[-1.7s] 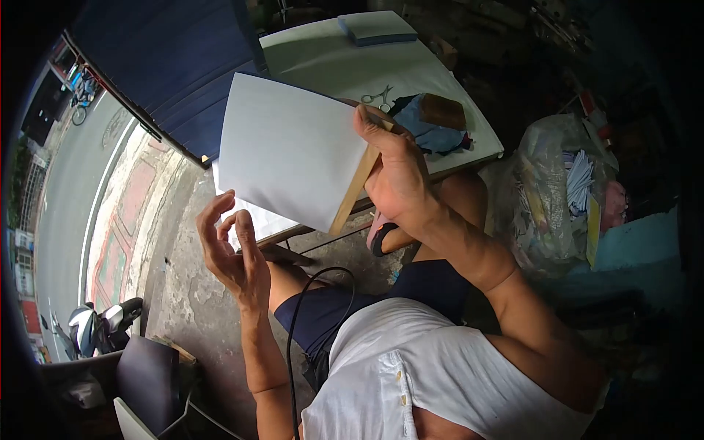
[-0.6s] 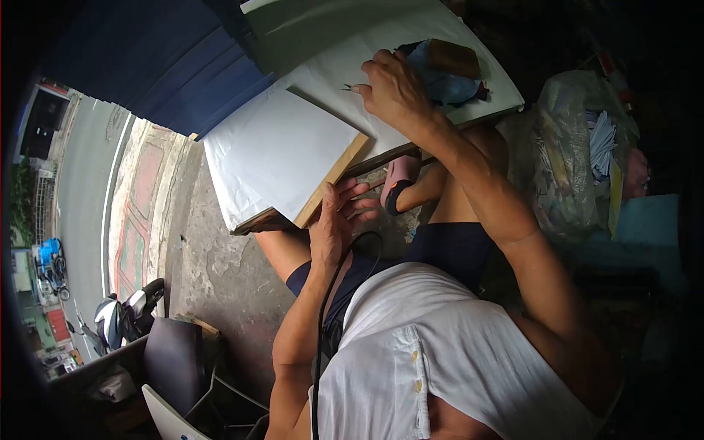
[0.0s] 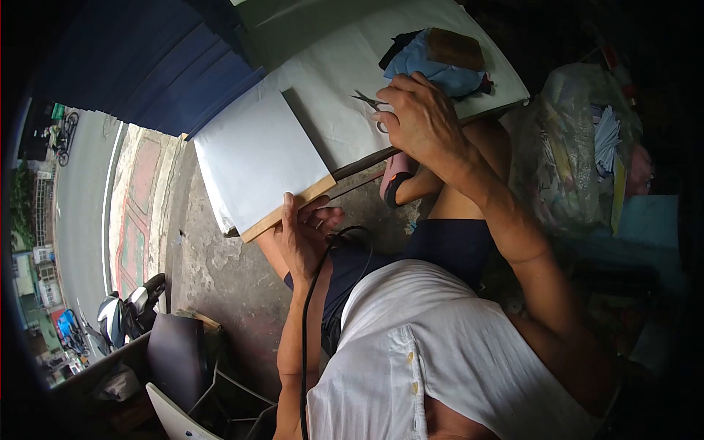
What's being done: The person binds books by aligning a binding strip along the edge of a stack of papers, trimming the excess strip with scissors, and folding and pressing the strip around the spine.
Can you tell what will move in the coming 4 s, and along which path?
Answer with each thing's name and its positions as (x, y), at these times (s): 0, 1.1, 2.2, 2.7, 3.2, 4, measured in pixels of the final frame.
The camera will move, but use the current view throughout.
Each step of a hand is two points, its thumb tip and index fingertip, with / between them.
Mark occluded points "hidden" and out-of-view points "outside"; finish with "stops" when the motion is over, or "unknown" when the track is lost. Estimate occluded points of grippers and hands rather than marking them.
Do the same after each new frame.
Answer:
white paper pad with brown spine: (264, 163) (273, 164) (281, 170) stops
small metal scissors: (376, 106) (399, 177) (371, 198) (373, 203) stops
left hand: (282, 199)/(307, 198) (323, 191)/(321, 184) (331, 196)/(334, 181) (335, 193)/(338, 181) (317, 205)/(329, 201) (318, 204)/(330, 202)
right hand: (383, 111)/(389, 101) (391, 202)/(385, 189) (364, 218)/(359, 221) (364, 221)/(366, 227) (366, 238)/(361, 228) (367, 233)/(365, 228)

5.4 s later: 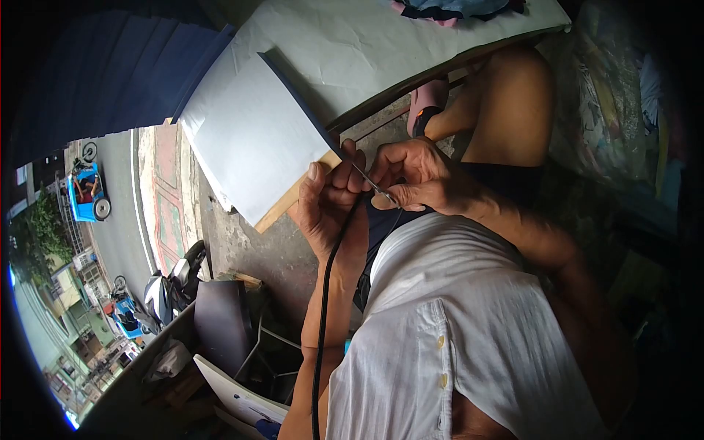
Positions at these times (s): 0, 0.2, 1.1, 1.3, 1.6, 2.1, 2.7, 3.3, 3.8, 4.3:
small metal scissors: (368, 180) (367, 180) (365, 179) (366, 181) (365, 180) (364, 180) (371, 183) (373, 149) (371, 178) (370, 175)
right hand: (378, 204)/(375, 192) (376, 200)/(373, 188) (374, 204)/(377, 192) (373, 206)/(378, 193) (374, 203)/(379, 191) (370, 205)/(376, 192) (379, 199)/(379, 193) (378, 173)/(379, 168) (372, 198)/(374, 185) (374, 199)/(381, 187)

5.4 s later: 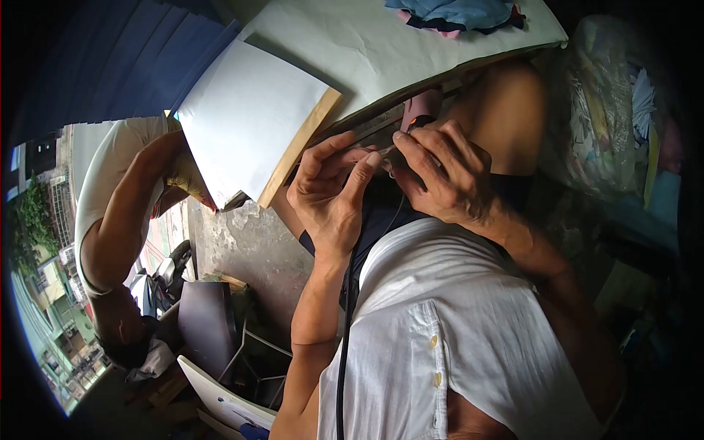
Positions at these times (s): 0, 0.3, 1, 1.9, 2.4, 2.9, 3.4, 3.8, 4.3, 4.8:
white paper pad with brown spine: (255, 119) (255, 119) (255, 119) (244, 114) (144, 291) hidden hidden hidden hidden hidden
small metal scissors: (385, 152) (387, 156) (394, 168) (390, 62) outside outside stops
left hand: (371, 158)/(351, 138) (345, 169)/(328, 155) (363, 176)/(330, 167) (249, 183)/(270, 169) (151, 313)/(159, 303) unknown
right hand: (405, 161)/(401, 133) (421, 151)/(411, 141) (422, 167)/(411, 156) (399, 104)/(409, 66) outside unknown

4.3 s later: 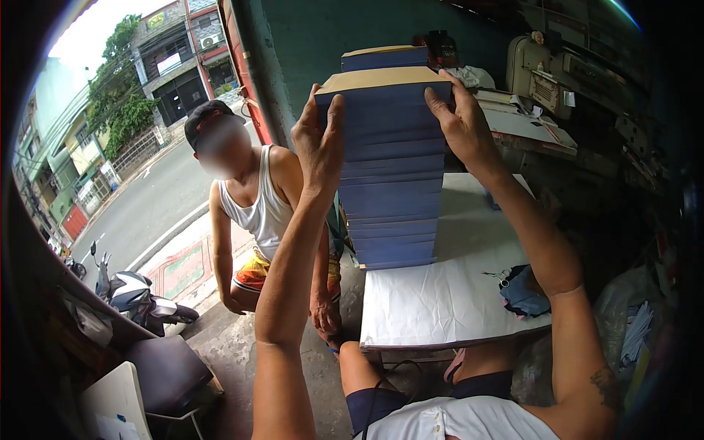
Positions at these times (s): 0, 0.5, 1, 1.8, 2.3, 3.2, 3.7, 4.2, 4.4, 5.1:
left hand: (342, 99)/(319, 85) (337, 100)/(314, 85) (328, 157)/(313, 130) (483, 271)/(479, 252) (471, 281)/(472, 260) (458, 296)/(456, 270) (469, 296)/(466, 273) (477, 296)/(473, 273) (492, 296)/(488, 274) (502, 224)/(493, 198)
right hand: (426, 90)/(442, 74) (427, 91)/(444, 75) (500, 139)/(504, 125) (507, 269)/(507, 257) (496, 270)/(498, 264) (477, 290)/(477, 282) (490, 289)/(489, 281) (503, 288)/(507, 282) (506, 293)/(509, 286) (603, 300)/(606, 300)

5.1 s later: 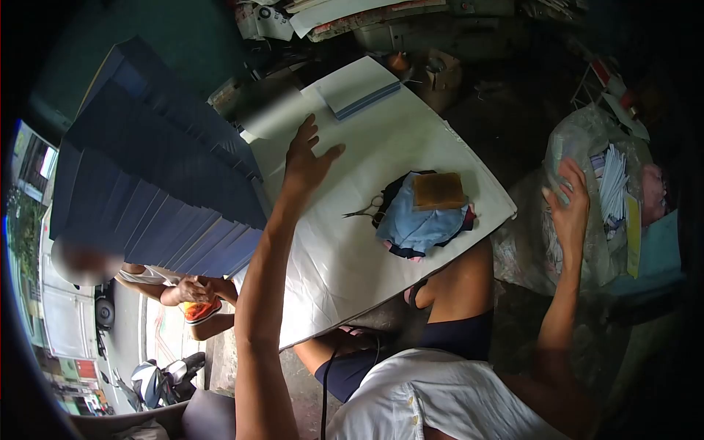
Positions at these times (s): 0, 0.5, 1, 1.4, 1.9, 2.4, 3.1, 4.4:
white paper pad with colored inner sheets: (359, 87) (354, 86) (366, 81) (358, 132) (301, 297) (318, 284) (322, 285) (325, 285)
left hand: (338, 145)/(313, 117) (334, 111)/(327, 115) (346, 91)/(329, 93) (322, 168)/(300, 157) (276, 333)/(268, 316) (329, 327)/(315, 302) (304, 303)/(297, 302) (300, 301)/(301, 309)
right hand: (551, 184)/(555, 183) (386, 88)/(388, 75) (412, 75)/(412, 57) (436, 128)/(420, 125) (348, 289)/(343, 269) (368, 287)/(364, 254) (366, 283)/(369, 251) (357, 306)/(350, 291)

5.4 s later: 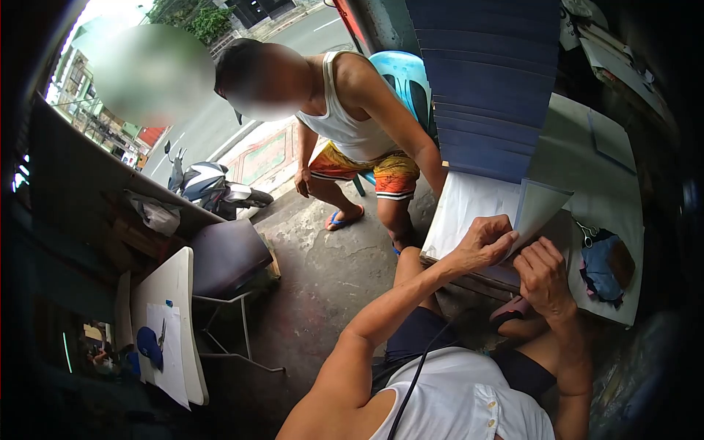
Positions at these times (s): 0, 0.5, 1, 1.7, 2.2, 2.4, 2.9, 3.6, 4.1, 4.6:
white paper pad with colored inner sheets: (536, 225) (539, 245) (519, 250) (525, 238) stops
brown paper binding strip: hidden (519, 363) (512, 327) (539, 295) (508, 297) (509, 286) (560, 293) (572, 312) (562, 311) (556, 310)
left hand: (516, 233)/(501, 244) (516, 230)/(516, 224) (499, 214)/(501, 203) (515, 292)/(514, 252) (517, 274)/(516, 256) (517, 261)/(514, 243) (567, 258)/(567, 241) (583, 283)/(585, 264) (570, 282)/(572, 265) (563, 280)/(564, 267)
right hand: (525, 267)/(523, 264) (530, 329)/(538, 333) (528, 302)/(532, 303) (563, 279)/(568, 280) (571, 303)/(572, 307) (579, 312)/(583, 322) (625, 337)/(622, 328) (617, 325)/(614, 321) (613, 318)/(613, 320) (614, 326)/(622, 321)

